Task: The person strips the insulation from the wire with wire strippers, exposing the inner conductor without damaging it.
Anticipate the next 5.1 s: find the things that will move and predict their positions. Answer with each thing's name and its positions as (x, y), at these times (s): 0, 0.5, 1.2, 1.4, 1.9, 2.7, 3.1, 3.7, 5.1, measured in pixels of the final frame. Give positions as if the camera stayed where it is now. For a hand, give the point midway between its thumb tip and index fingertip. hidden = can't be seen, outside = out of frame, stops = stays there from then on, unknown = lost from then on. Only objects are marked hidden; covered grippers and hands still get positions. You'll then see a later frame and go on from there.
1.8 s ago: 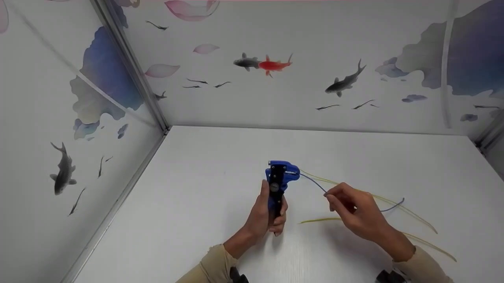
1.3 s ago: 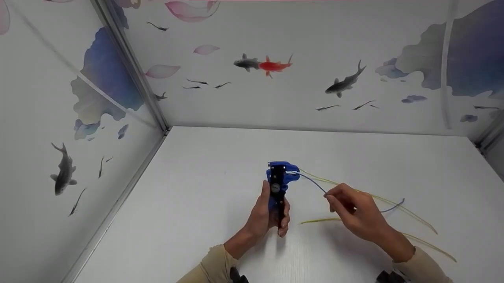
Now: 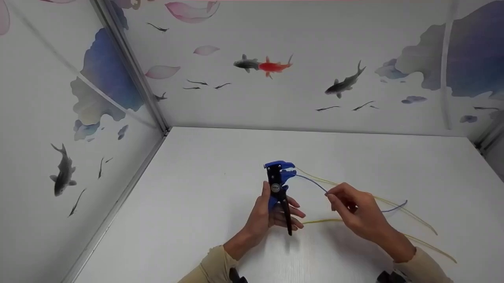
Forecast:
blue wire: (349, 207) (360, 186) (377, 207) (380, 212) stops
thin yellow-green wire: (373, 197) (373, 197) (373, 197) (373, 197) (373, 197) (373, 197) (372, 195) (372, 196) (360, 178)
right hand: (330, 199) (343, 184) (335, 202) (334, 206) (336, 203) (344, 187) (344, 188) (347, 190) (347, 177)

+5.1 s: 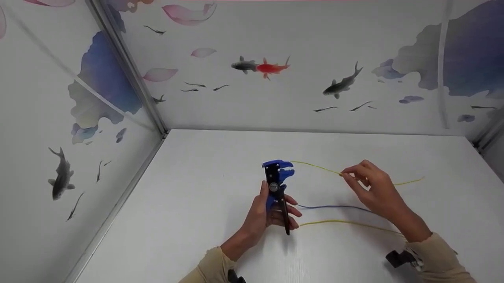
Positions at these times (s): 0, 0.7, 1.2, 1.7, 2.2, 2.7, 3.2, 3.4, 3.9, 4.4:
right hand: (346, 177) (351, 182) (351, 185) (353, 185) (351, 186) (350, 188) stops

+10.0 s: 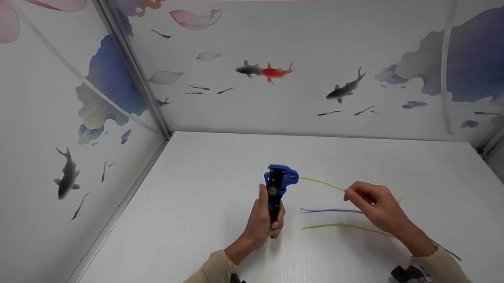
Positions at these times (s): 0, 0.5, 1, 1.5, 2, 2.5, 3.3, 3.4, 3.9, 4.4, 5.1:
blue and black wire stripper: (274, 195) (274, 195) (275, 196) (274, 195) (265, 189) (267, 189) (273, 193) (273, 193) (271, 193) (255, 183) (267, 186)
thin yellow-green wire: (351, 193) (351, 193) (352, 193) (352, 191) (358, 185) (363, 182) (356, 188) (356, 188) (356, 189) (362, 184) (358, 185)
left hand: (276, 203) (276, 203) (278, 203) (277, 202) (269, 197) (273, 195) (279, 200) (278, 200) (276, 199) (261, 192) (275, 189)
right hand: (348, 197) (348, 197) (349, 196) (350, 195) (359, 191) (362, 187) (358, 193) (358, 193) (357, 194) (363, 190) (354, 187)

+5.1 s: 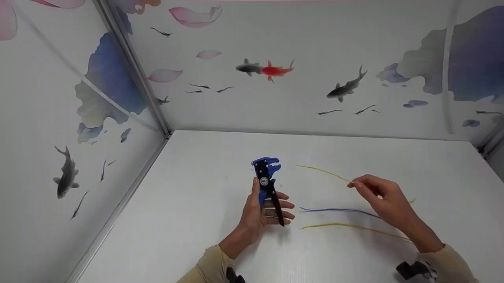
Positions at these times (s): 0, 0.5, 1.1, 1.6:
thin yellow-green wire: (358, 185) (358, 189) (362, 196) (361, 201)
right hand: (355, 186) (352, 188) (353, 196) (350, 200)

